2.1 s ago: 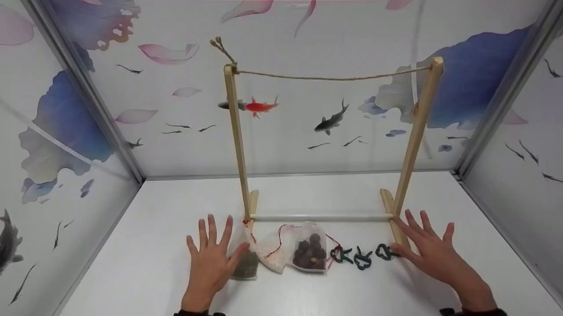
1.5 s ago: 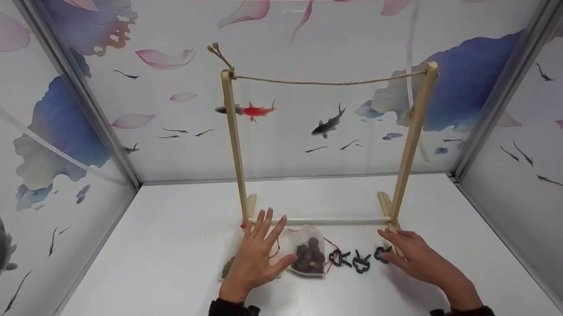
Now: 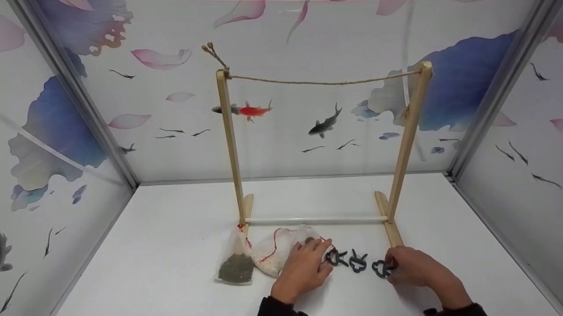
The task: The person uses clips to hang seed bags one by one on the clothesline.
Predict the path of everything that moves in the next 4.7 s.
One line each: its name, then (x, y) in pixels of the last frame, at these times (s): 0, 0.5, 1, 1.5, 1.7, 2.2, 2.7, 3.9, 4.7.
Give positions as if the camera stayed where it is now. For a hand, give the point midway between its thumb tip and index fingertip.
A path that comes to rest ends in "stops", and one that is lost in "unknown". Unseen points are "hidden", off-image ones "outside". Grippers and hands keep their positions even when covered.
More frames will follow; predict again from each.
dark green clip: (382, 269) (376, 265) (359, 258) (350, 265) (350, 265) (348, 258) (347, 256) (348, 252) (361, 241)
left hand: (334, 252) (333, 259) (345, 261) (353, 269) (353, 269) (347, 260) (348, 257) (352, 252) (315, 238)
right hand: (391, 274) (386, 269) (367, 261) (358, 269) (357, 269) (356, 259) (356, 257) (358, 252) (371, 246)

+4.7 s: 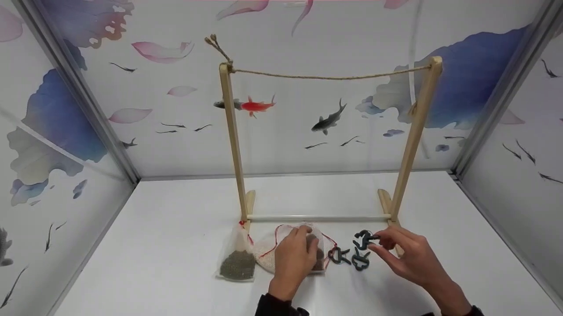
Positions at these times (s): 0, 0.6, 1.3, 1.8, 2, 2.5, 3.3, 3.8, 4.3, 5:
mesh bag of large brown seeds: (316, 251) (315, 252) (319, 256) (319, 257) (321, 258) (322, 254) (325, 231) (335, 201) (351, 162) (372, 119)
dark green clip: (365, 240) (365, 238) (364, 240) (364, 240) (365, 241) (364, 239) (374, 229) (381, 197) (384, 149) (399, 104)
left hand: (318, 236) (310, 247) (314, 250) (316, 251) (317, 249) (317, 242) (320, 227) (328, 196) (341, 160) (358, 115)
right hand: (374, 245) (374, 245) (374, 246) (374, 247) (374, 246) (375, 245) (385, 236) (394, 209) (399, 162) (413, 117)

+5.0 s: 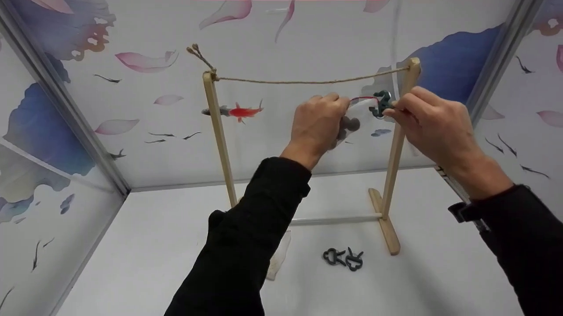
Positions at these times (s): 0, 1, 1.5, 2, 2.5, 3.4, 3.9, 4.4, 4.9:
mesh bag of large brown seeds: (354, 121) (360, 103) (360, 109) (356, 127) (355, 129) (351, 132) stops
dark green clip: (382, 104) (380, 80) (381, 80) (370, 91) (365, 95) stops
dark green clip: (354, 260) (354, 260) (354, 260) (354, 260) (354, 260) (354, 260) (350, 266) (345, 268) (342, 271)
left hand: (342, 117) (350, 95) (354, 100) (350, 116) (347, 130) (332, 216) (344, 267) stops
right hand: (395, 118) (393, 80) (389, 80) (381, 93) (374, 129) (354, 248) (356, 265) (356, 268) (353, 274)

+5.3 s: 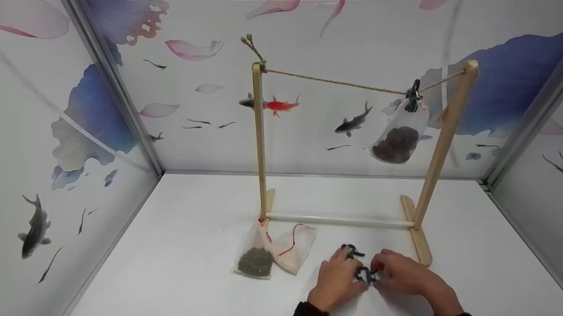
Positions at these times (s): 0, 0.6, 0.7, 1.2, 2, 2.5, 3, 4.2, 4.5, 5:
mesh bag of pale seeds: (293, 248) (293, 248) (293, 248) (293, 248) (293, 248) (293, 248) (293, 248) (293, 248) (303, 248) (307, 250)
dark green clip: (367, 275) (365, 272) (363, 268) (358, 257) (357, 248) (360, 248) (362, 246) stops
left hand: (368, 274) (366, 271) (365, 269) (362, 258) (363, 248) (365, 248) (367, 247) (306, 229) (297, 238) (301, 248)
right hand: (376, 279) (372, 274) (372, 271) (368, 253) (368, 242) (370, 244) (371, 243) (376, 247) stops

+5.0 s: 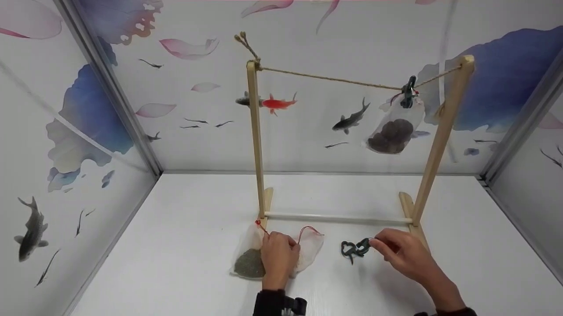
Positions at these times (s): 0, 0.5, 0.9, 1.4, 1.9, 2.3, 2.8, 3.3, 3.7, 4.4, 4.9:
mesh bag of pale seeds: (305, 248) (309, 253) (308, 252) (309, 257) (311, 265) (319, 251) (332, 219) (335, 178) (345, 149) (351, 120) (353, 121)
dark green clip: (363, 246) (362, 246) (362, 247) (362, 248) (361, 246) (363, 242) (370, 210) (364, 161) (376, 128) (383, 84) (373, 92)
left hand: (300, 246) (304, 248) (300, 242) (302, 247) (308, 248) (318, 235) (327, 207) (333, 164) (342, 135) (346, 108) (354, 103)
right hand: (374, 245) (373, 246) (372, 247) (371, 248) (372, 247) (375, 244) (382, 212) (376, 170) (389, 134) (396, 81) (386, 86)

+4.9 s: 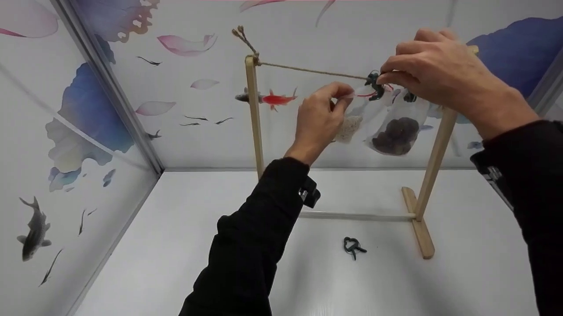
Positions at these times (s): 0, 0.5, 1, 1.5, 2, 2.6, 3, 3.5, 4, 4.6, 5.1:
mesh bag of pale seeds: (355, 116) (355, 120) (353, 126) (358, 128) stops
dark green clip: (354, 247) (354, 247) (354, 247) (354, 247) (354, 247) (354, 247) (354, 247) (353, 247) (353, 246) (350, 248) (335, 267)
left hand: (355, 97) (357, 98) (354, 105) (352, 119) (339, 136) (330, 175) (332, 219) (330, 246) (335, 252) (333, 254) (336, 262)
right hand: (388, 80) (387, 93) (388, 103) (388, 123) (382, 165) (371, 207) (362, 233) (360, 253) (362, 255) (361, 257) (346, 272)

